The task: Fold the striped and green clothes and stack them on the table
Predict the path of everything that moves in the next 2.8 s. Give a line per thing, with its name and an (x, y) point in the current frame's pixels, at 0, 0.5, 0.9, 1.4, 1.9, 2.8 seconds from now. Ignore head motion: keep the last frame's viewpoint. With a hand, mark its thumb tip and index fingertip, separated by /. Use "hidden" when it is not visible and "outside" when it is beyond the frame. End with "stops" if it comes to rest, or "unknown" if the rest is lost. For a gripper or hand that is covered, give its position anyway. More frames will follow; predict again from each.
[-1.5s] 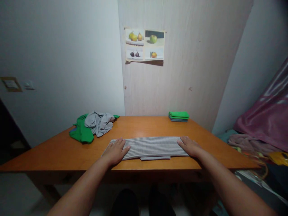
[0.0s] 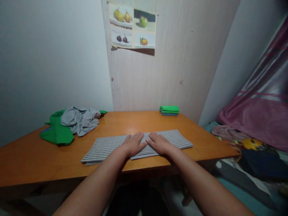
left hand: (147, 143)/(144, 135) (147, 143)/(144, 135) (148, 144)/(145, 135) (137, 144)/(133, 139) (103, 144)/(102, 143) (105, 161)/(108, 150)
right hand: (146, 140)/(148, 136) (171, 135)/(173, 131) (167, 135)/(170, 131) stops

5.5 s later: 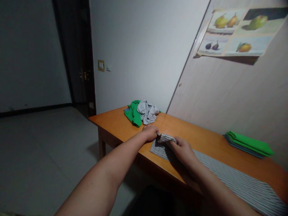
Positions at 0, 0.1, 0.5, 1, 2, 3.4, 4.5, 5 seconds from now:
grey and white striped shirt: (202, 164) (204, 165) (202, 166) (207, 168) (203, 167) (208, 167) (207, 167) (213, 169)
left hand: (157, 135)/(158, 134) (157, 134)/(158, 134) (155, 133)/(155, 132) (153, 141)/(156, 141) (177, 153)/(175, 146) (185, 159)/(181, 147) (158, 142)/(155, 139) (172, 138)/(168, 136)

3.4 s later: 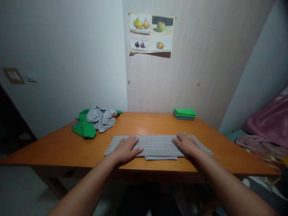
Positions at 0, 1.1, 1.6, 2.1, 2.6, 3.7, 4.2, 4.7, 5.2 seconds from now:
grey and white striped shirt: (158, 146) (158, 146) (159, 146) (161, 146) (161, 146) (162, 147) (162, 147) (162, 147) (166, 150)
left hand: (140, 150)/(138, 141) (116, 146)/(111, 145) (125, 137)/(121, 137) (146, 140)/(145, 137) (150, 140)/(147, 140) (158, 145)/(152, 137) (160, 148)/(156, 138) stops
right hand: (173, 139)/(177, 135) (169, 142)/(172, 137) (169, 142)/(172, 137) (169, 142)/(172, 137) (169, 141)/(172, 137) (170, 142)/(173, 137) (169, 142)/(173, 137) (162, 144)/(165, 138) (192, 139)/(194, 140)

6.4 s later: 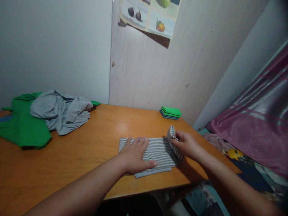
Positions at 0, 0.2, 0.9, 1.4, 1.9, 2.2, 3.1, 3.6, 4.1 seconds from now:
grey and white striped shirt: (156, 154) (153, 154) (151, 155) (148, 156) (148, 156) (148, 156) (149, 158) (152, 157) (153, 156)
right hand: (173, 140)/(174, 141) (163, 146)/(162, 147) (159, 136)/(158, 145) (151, 150)/(150, 141) (150, 154)/(148, 143) (159, 142)/(156, 139) (160, 158)/(154, 151) (170, 157)/(165, 146) (175, 161)/(168, 147)

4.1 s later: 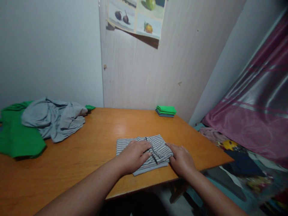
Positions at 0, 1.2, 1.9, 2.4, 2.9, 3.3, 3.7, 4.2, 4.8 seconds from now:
grey and white striped shirt: (150, 154) (150, 153) (144, 155) (144, 155) (144, 155) (145, 156) (139, 158) (107, 169) (112, 159)
left hand: (151, 155)/(153, 149) (151, 154)/(152, 147) (145, 152)/(150, 140) (136, 139)/(140, 135) (150, 158)/(144, 143) (150, 157)/(145, 142) (152, 160)/(150, 145) unknown
right hand: (172, 156)/(165, 144) (160, 137)/(159, 138) (149, 147)/(147, 140) (147, 150)/(145, 142) unknown

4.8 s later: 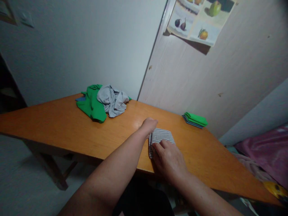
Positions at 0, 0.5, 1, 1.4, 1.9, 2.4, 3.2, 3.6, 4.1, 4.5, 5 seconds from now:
grey and white striped shirt: (160, 140) (163, 146) (174, 144) (176, 143) (172, 141) (166, 144) (168, 142) stops
left hand: (158, 123)/(155, 126) (158, 134)/(158, 133) (157, 138)/(156, 136) (159, 133)/(157, 138) (156, 132)/(155, 135) (157, 134)/(158, 133) (160, 135)/(162, 129) (158, 132)/(159, 130) (159, 134)/(164, 134) (160, 135)/(161, 134) (157, 133)/(160, 128)
right hand: (156, 152)/(155, 151) (169, 152)/(167, 145) (186, 155)/(178, 143) (181, 148)/(178, 137) (166, 152)/(165, 141) (175, 141)/(172, 140) (176, 140)/(172, 139) (172, 147)/(168, 143) unknown

